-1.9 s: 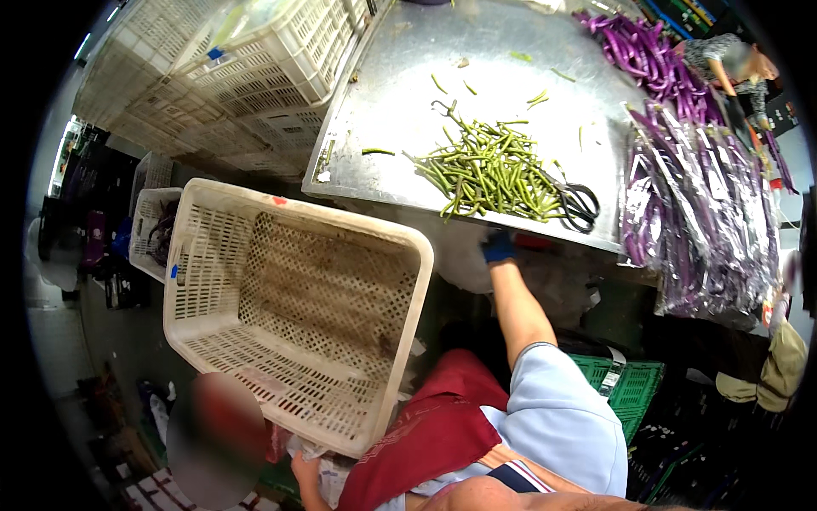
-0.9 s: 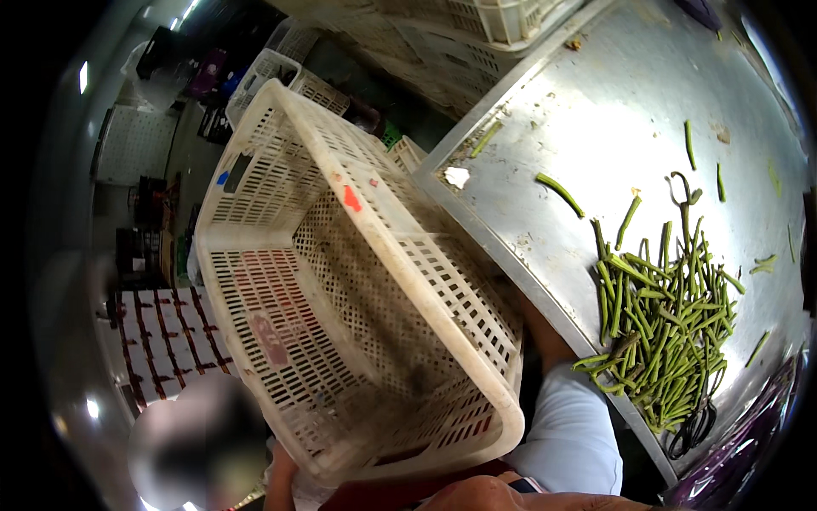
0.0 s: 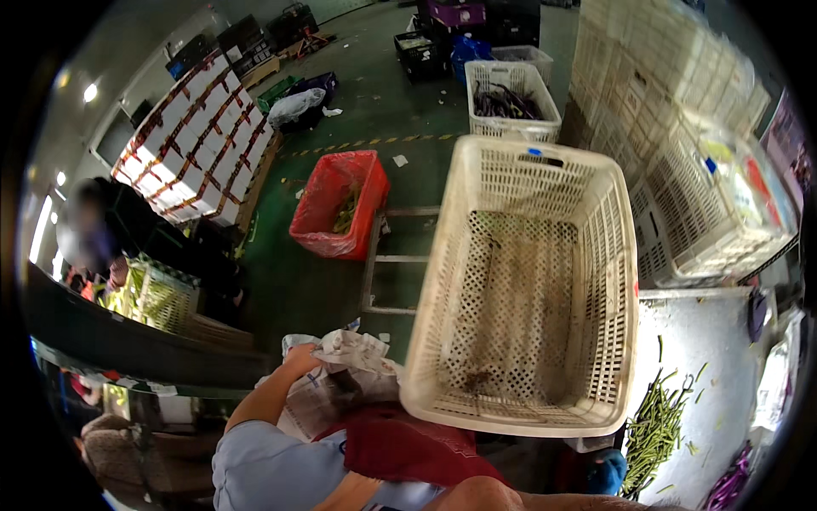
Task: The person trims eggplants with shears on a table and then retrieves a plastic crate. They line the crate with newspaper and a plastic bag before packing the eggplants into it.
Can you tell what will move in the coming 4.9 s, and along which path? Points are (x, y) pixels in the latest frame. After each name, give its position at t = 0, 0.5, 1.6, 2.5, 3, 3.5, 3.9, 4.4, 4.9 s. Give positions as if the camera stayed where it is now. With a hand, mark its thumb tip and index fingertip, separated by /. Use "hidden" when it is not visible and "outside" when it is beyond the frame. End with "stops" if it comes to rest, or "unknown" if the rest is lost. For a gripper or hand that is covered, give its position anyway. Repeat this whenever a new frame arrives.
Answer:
empty cream plastic crate: (523, 287) (514, 278) (277, 209) (263, 122) (278, 79) (329, 36) (370, 9) (439, 4) outside
crumpled newspaper: (338, 377) (310, 376) (240, 299) (219, 186) (262, 123) (312, 89) (360, 55) (413, 34) (474, 24)
left hand: (322, 361)/(317, 352) (284, 363)/(282, 357) (226, 297)/(224, 297) (203, 193)/(201, 192) (248, 123)/(248, 121) (296, 84)/(296, 86) (345, 51)/(346, 52) (393, 28)/(393, 28) (452, 16)/(454, 18)
right hand: (579, 441)/(588, 429) (551, 429)/(558, 422) (247, 180)/(263, 172) (246, 110)/(264, 105) (274, 82)/(286, 82) (316, 44)/(326, 43) (352, 20)/(359, 19) (419, 5)/(427, 6) outside

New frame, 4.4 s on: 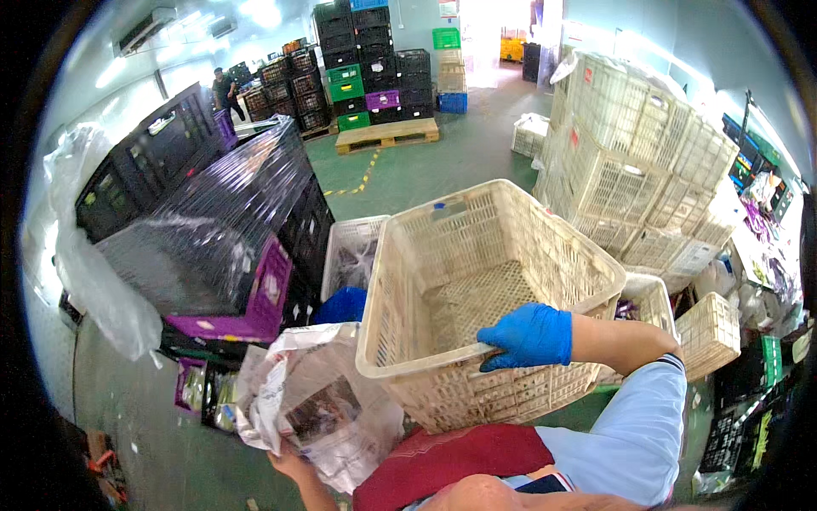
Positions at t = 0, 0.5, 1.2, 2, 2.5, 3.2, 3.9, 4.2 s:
empty cream plastic crate: (483, 304) (472, 176) (477, 131) (485, 106) (483, 92) (498, 78) (494, 73) (494, 70)
crumpled newspaper: (319, 402) (335, 262) (372, 185) (417, 124) (434, 107) (452, 98) (455, 103) (455, 106)
left hand: (280, 439)/(268, 434) (290, 286)/(287, 286) (344, 190)/(336, 192) (397, 124)/(391, 126) (417, 108)/(412, 110) (438, 96)/(434, 97) (447, 104)/(445, 105) (451, 109)/(446, 111)
right hand: (487, 367)/(493, 344) (467, 198)/(477, 191) (476, 125)/(483, 126) (492, 93)/(498, 94) (494, 80)/(498, 79) (496, 71)/(501, 72) stops

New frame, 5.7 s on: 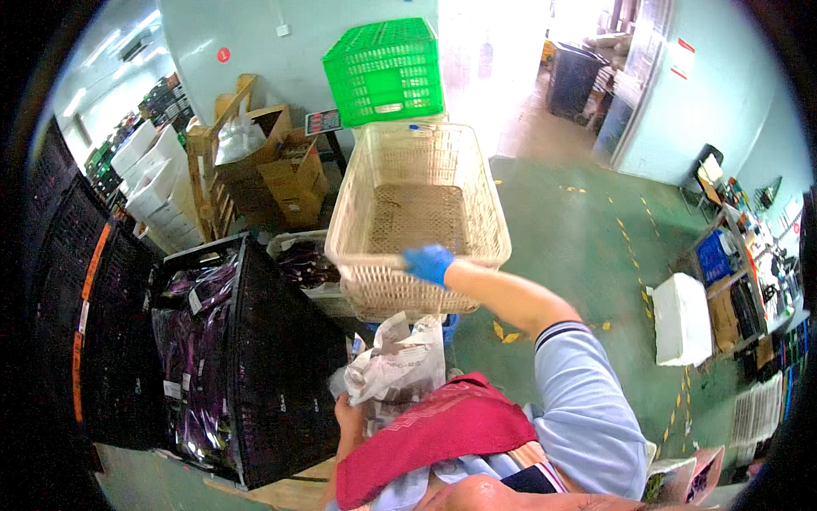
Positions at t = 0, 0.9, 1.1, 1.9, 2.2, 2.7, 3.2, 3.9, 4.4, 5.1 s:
crumpled newspaper: (396, 367) (466, 374) (553, 401) outside hidden hidden hidden outside outside hidden
left hand: (362, 397)/(357, 393) (407, 385)/(409, 379) (480, 386)/(487, 377) outside/(631, 505) outside unknown
right hand: (403, 268)/(407, 260) (459, 396)/(475, 357) (488, 422)/(512, 388) outside outside unknown

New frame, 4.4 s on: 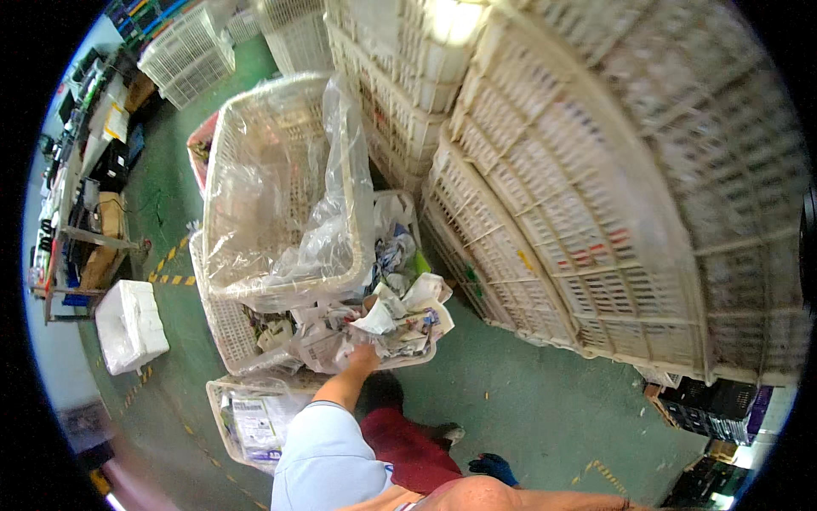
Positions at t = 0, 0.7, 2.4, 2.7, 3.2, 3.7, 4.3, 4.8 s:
crumpled newspaper: (377, 326) (394, 359) hidden hidden hidden hidden hidden hidden
left hand: (375, 353)/(369, 349) (473, 391)/(469, 392) (684, 211)/(683, 212) (681, 197)/(679, 198) (678, 169)/(675, 168) (668, 153)/(665, 155) (657, 125)/(654, 126) (644, 104)/(640, 105)
right hand: (483, 461)/(477, 456) (580, 446)/(572, 441) (683, 302)/(680, 306) (697, 260)/(694, 265) (695, 171)/(693, 172) (683, 165)/(682, 166) (655, 96)/(654, 97) (646, 74)/(645, 75)

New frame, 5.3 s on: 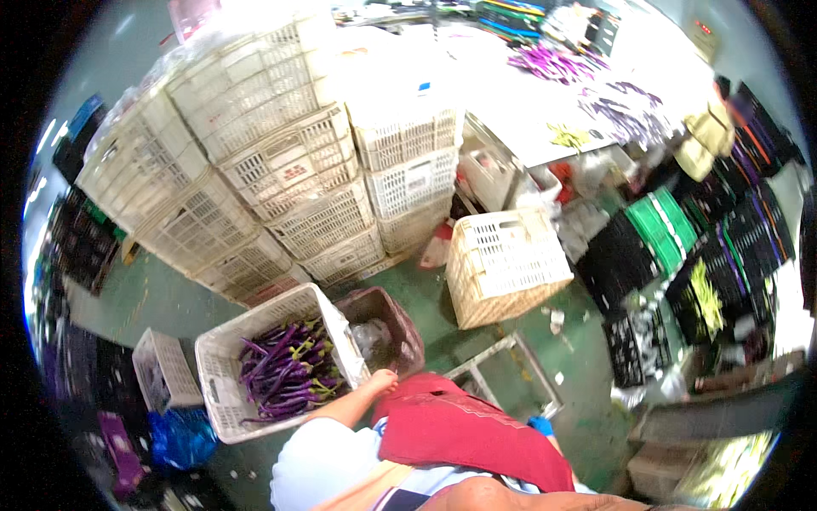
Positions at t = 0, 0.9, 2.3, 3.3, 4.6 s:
full crate covered with plastic and paper: (255, 83) (255, 83) (317, 42) (363, 43) (350, 63)
left hand: (397, 375)/(398, 378) (327, 159)/(322, 159) (285, 35)/(268, 37) (365, 19)/(346, 23) (205, 72)/(204, 76)
right hand: (524, 420)/(525, 423) (525, 253)/(523, 257) outside outside/(427, 6) (454, 9)/(454, 15)

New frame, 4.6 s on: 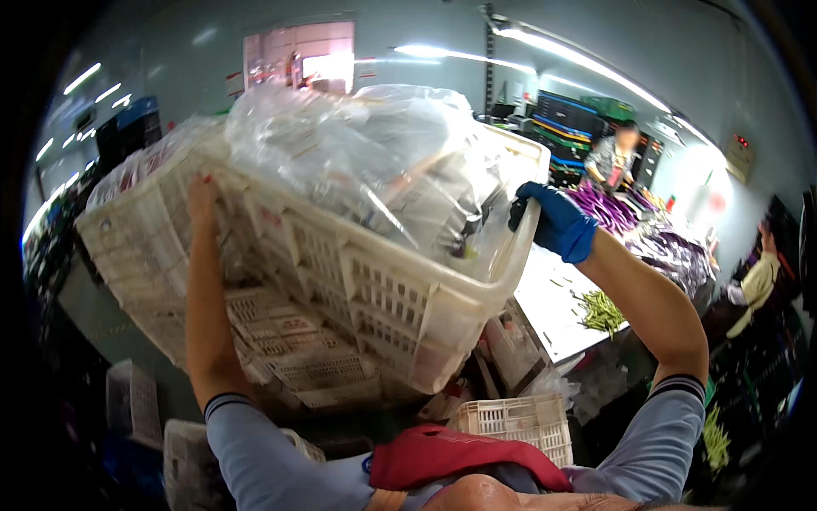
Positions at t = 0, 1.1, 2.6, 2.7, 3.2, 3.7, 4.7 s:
full crate covered with plastic and paper: (377, 230) (442, 333) (522, 437) (521, 439) (514, 437) (521, 434) (562, 492)
left hand: (215, 176)/(216, 176) (170, 283)/(180, 239) (419, 465)/(410, 435) (428, 461)/(418, 428) (458, 435)/(456, 442) (420, 451)/(413, 428) (543, 394)/(538, 391)
right hand: (524, 187)/(522, 195) (600, 334)/(593, 328) (628, 400)/(632, 397) (627, 400)/(632, 397) (621, 402)/(627, 401) (618, 412)/(620, 413) outside

